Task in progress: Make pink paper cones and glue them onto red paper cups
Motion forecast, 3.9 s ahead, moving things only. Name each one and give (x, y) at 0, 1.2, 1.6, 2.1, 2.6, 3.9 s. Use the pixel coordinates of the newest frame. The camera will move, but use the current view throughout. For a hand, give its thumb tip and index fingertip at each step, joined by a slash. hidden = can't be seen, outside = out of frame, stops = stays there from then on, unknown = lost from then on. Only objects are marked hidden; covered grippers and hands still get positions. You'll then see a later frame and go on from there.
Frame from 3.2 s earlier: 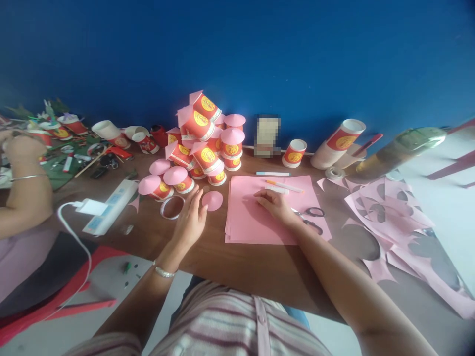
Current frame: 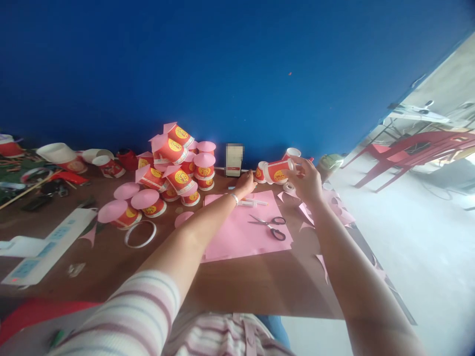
red paper cup with yellow emblem: (280, 171) (227, 217) stops
black-handled scissors: (270, 225) (270, 225) (266, 222) (271, 219) (268, 213) (279, 221)
left hand: (260, 183)/(258, 174) (235, 230)/(228, 198) (234, 230)/(230, 202) (232, 236)/(226, 197) (209, 205)/(210, 219) (232, 230)/(230, 206)
right hand: (285, 169)/(287, 158) (245, 212)/(242, 205) (258, 215)/(255, 207) (271, 213)/(272, 211) (262, 203)/(261, 202) (244, 202)/(244, 200)

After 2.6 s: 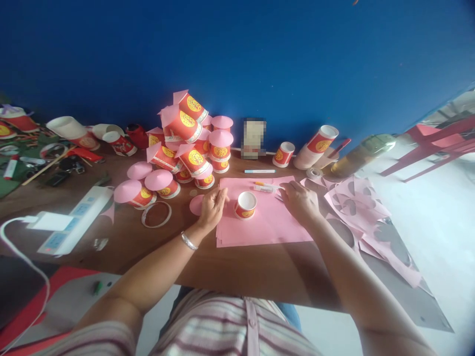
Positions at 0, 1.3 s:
black-handled scissors: (292, 202) (306, 212)
left hand: (226, 189)/(226, 204) (250, 217)/(248, 191)
right hand: (282, 189)/(281, 188) (262, 187)/(262, 184)

